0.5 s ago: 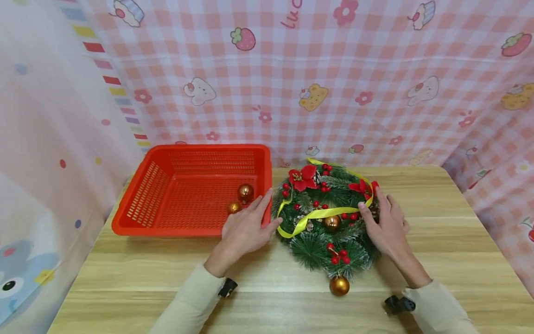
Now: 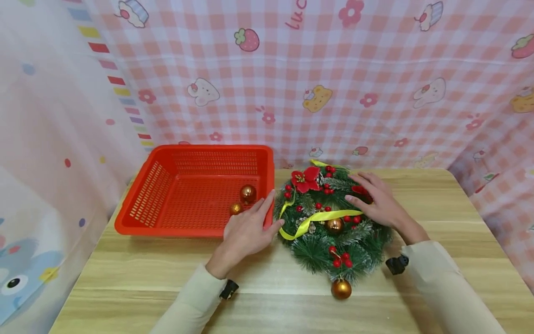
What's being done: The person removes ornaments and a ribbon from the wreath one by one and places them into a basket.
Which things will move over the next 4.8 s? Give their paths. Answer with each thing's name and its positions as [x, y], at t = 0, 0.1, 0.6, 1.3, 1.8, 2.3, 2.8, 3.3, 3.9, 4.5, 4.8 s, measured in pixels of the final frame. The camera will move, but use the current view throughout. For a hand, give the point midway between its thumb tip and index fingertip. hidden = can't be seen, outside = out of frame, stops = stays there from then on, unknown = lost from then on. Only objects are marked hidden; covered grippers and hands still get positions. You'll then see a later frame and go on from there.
matte gold ball ornament: [341, 289] [341, 289] [338, 289] [309, 274] [307, 271] stops
yellow ribbon: [319, 216] [319, 216] [319, 215] [316, 204] stops
left hand: [278, 203] [278, 203] [279, 203] [278, 203] [278, 203] [278, 203] [278, 203] [283, 215] [299, 247] [303, 255] [304, 256]

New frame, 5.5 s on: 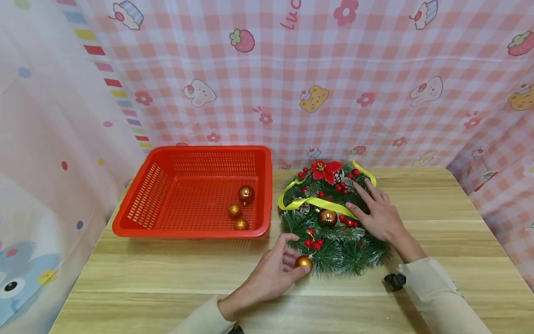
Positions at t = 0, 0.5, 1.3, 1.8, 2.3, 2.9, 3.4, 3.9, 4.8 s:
matte gold ball ornament: [303, 264] [305, 262] [303, 249] [300, 245] [289, 228] [268, 210] [254, 201] [250, 202] hidden
left hand: [302, 250] [305, 248] [302, 238] [299, 233] [287, 218] [266, 201] [252, 194] [249, 194] [271, 197]

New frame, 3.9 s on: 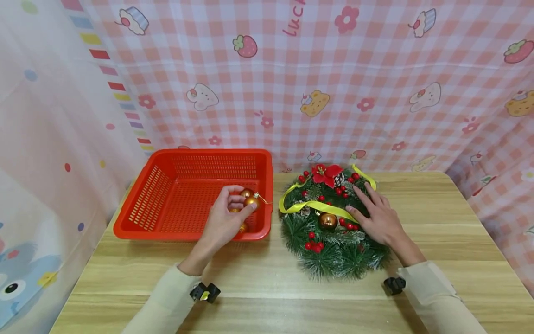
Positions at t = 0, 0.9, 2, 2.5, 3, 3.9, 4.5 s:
matte gold ball ornament: [251, 204] hidden hidden hidden [241, 224] stops
yellow ribbon: [315, 204] [315, 204] [312, 202] [327, 202] stops
left hand: [250, 197] [272, 200] [275, 202] [275, 203] [308, 212] [328, 210] [328, 213]

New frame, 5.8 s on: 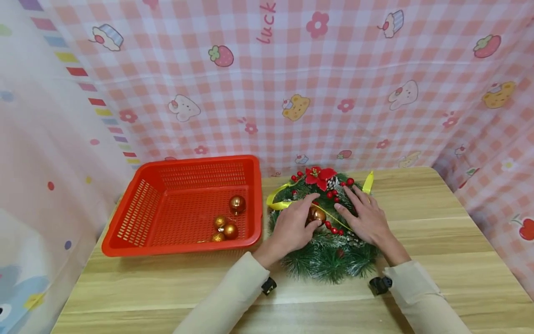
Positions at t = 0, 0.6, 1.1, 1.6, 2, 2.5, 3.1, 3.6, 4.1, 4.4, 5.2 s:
shiny copper ball ornament: [316, 215] [310, 191] [306, 193] [299, 197] hidden hidden hidden hidden [300, 190] stops
yellow ribbon: [292, 204] [292, 204] [292, 204] [292, 204] [303, 206] [303, 205] [306, 193] [310, 193] [316, 200] stops
left hand: [317, 206] [303, 185] [297, 184] [294, 186] [298, 198] [299, 197] [300, 186] [304, 184] [309, 184] [307, 183] [305, 187]

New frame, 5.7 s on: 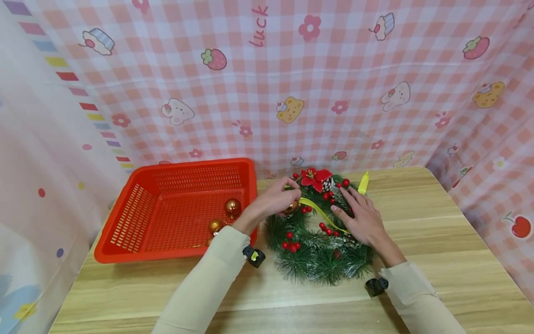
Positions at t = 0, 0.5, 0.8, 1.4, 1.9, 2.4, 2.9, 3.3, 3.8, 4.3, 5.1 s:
shiny copper ball ornament: [292, 204] [290, 203] [291, 204] [296, 203] [309, 215] [289, 211] [267, 214] [246, 213] [220, 216] [217, 218] [224, 224]
yellow ribbon: [305, 201] [304, 200] [305, 200] [309, 198] [321, 206] [308, 199] [297, 199] [292, 200] stops
left hand: [298, 190] [297, 189] [297, 190] [302, 186] [316, 195] [300, 191] [283, 192] [262, 191] [236, 194] [231, 197] [234, 205]

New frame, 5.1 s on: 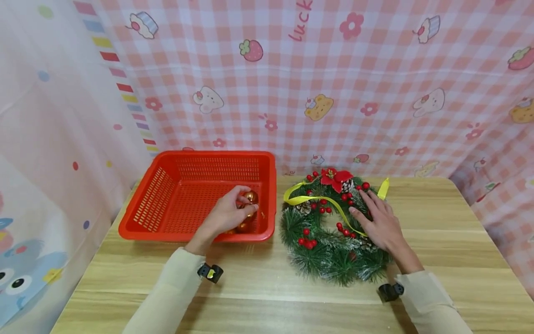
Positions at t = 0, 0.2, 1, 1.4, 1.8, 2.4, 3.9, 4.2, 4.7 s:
yellow ribbon: [312, 198] [312, 198] [312, 198] [312, 198] [312, 198] [312, 198] [327, 197] [322, 191] [305, 174]
left hand: [254, 197] [255, 196] [308, 201] [323, 221] [329, 239] [331, 240] [331, 194] [324, 188] [307, 171]

